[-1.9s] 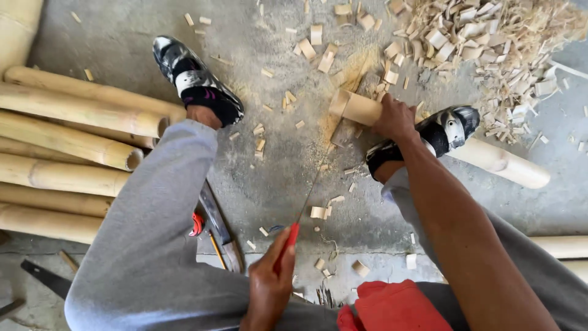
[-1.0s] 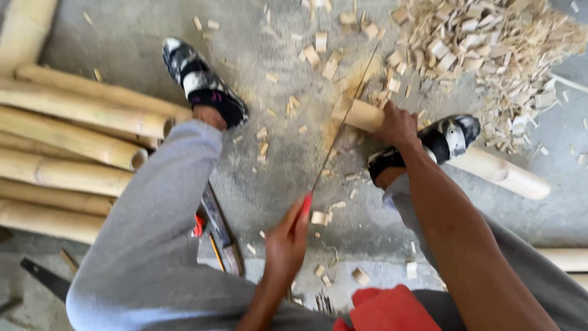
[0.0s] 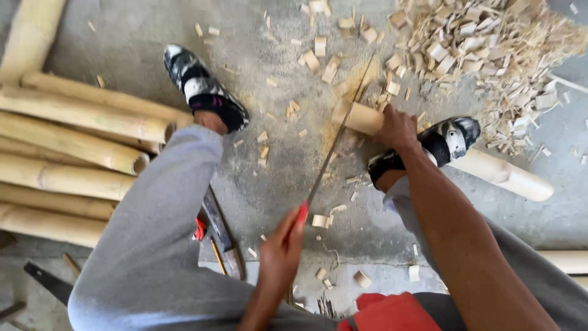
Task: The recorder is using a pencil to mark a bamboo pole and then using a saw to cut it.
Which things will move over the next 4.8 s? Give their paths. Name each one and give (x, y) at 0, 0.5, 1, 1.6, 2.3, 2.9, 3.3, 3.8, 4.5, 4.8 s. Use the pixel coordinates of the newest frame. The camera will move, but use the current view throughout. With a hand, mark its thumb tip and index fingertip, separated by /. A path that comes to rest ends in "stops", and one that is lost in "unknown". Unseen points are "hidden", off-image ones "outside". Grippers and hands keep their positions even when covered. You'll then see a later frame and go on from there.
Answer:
hand saw with red handle: (322, 173) (340, 123) (316, 182) (319, 179) (324, 163) (309, 202) (325, 168) (345, 113) (337, 185) (324, 197)
bamboo pole: (445, 152) (446, 146) (443, 147) (446, 146) (445, 145) (441, 149) (445, 152) (447, 139) (448, 150) (452, 156)
left hand: (299, 223)/(296, 204) (318, 175)/(314, 161) (298, 229)/(293, 211) (296, 233)/(294, 216) (304, 220)/(303, 202) (291, 256)/(285, 237) (305, 222)/(301, 202) (324, 173)/(318, 159) (315, 238)/(310, 219) (307, 248)/(298, 230)
right hand: (373, 133)/(386, 107) (374, 121)/(387, 98) (372, 135)/(384, 109) (372, 136)/(387, 106) (374, 134)/(384, 106) (372, 136)/(384, 110) (375, 134)/(385, 106) stops

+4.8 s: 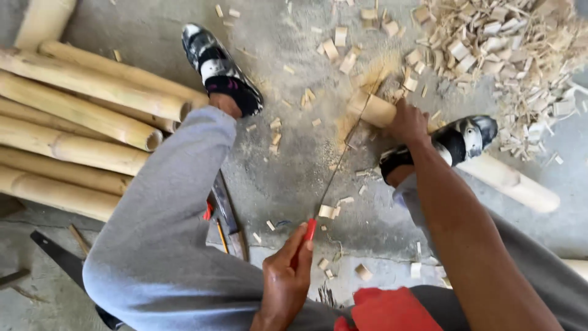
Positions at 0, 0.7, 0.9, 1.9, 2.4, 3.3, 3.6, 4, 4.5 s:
hand saw with red handle: (329, 186) (352, 124) (333, 165) (353, 116) (347, 137) (356, 121) (328, 174) (349, 129) (344, 127)
bamboo pole: (456, 154) (453, 145) (453, 146) (450, 141) (451, 144) (448, 152) (445, 145) (448, 155) (448, 143)
left hand: (309, 235)/(302, 217) (328, 177)/(326, 164) (312, 214)/(309, 196) (335, 167)/(329, 151) (331, 191)/(324, 173) (337, 166)/(331, 149) (313, 235)/(306, 215) (330, 180)/(324, 166) (328, 182)/(319, 165)
right hand: (380, 127)/(396, 101) (381, 126)/(395, 98) (381, 128)/(392, 100) (374, 124)/(396, 95) (380, 129)/(392, 101) (378, 127)/(390, 100) (376, 129)/(389, 103) (377, 129)/(392, 101) (386, 115)/(389, 95)

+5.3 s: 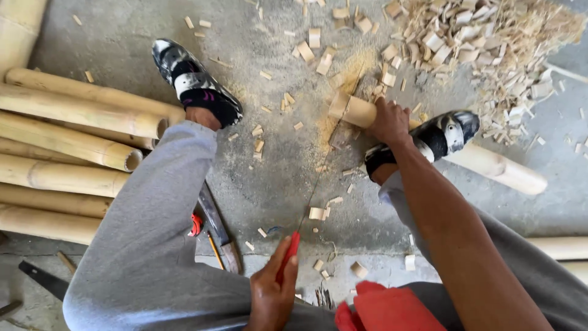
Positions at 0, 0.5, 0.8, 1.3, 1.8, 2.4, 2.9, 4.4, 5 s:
hand saw with red handle: (311, 198) (308, 197) (338, 126) (294, 158) (313, 157) (321, 155) (331, 147) (328, 149) (336, 129)
left hand: (295, 256)/(286, 234) (295, 257)/(286, 236) (320, 187)/(315, 170) (269, 227)/(259, 207) (290, 221)/(283, 205) (300, 214)/(295, 196) (315, 201)/(314, 185) (314, 202)/(308, 186) (321, 188)/(315, 172)
right hand: (366, 135)/(378, 107) (368, 136)/(376, 111) (370, 135)/(380, 108) (376, 126)/(379, 109) (365, 132)/(371, 106) stops

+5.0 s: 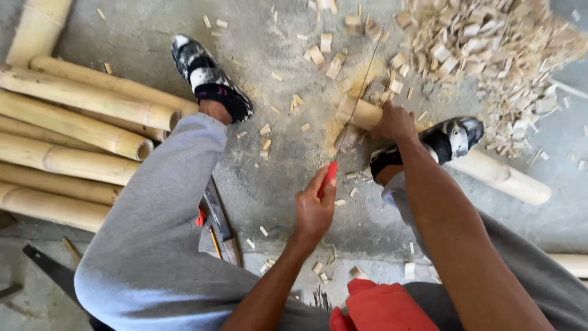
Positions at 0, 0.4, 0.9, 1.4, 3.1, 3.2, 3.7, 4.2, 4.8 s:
hand saw with red handle: (346, 128) (280, 155) (257, 189) (260, 167) (266, 177) (273, 174) (276, 158) (290, 159) (313, 159)
bamboo pole: (446, 153) (428, 146) (428, 146) (428, 146) (586, 77) (559, 99) (417, 131) (412, 143) (428, 145)
short bamboo offcut ring: (345, 109) (398, 62) outside hidden hidden hidden hidden hidden hidden
left hand: (331, 184)/(325, 168) (257, 234)/(252, 214) (245, 229)/(246, 212) (244, 212)/(239, 199) (262, 224)/(254, 208) (269, 227)/(257, 211) (268, 224)/(254, 208) (276, 226)/(263, 209) (298, 218)/(286, 197)
right hand: (375, 134)/(384, 107) (385, 90)/(392, 71) outside (416, 162)/(421, 153) outside (529, 28)/outside (383, 129)/(391, 97) (363, 142)/(373, 117) (384, 130)/(386, 117)

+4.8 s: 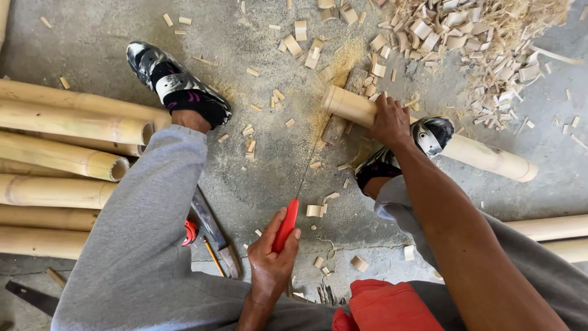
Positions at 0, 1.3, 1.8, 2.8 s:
hand saw with red handle: (308, 164) (320, 166) (324, 157) (317, 177)
left hand: (297, 232)/(281, 209) (304, 232)/(293, 213) (307, 218)/(300, 200) (301, 245)/(291, 225)
right hand: (378, 118)/(380, 103) (347, 101)/(363, 98) (347, 103)/(362, 98) (344, 106)/(360, 102)

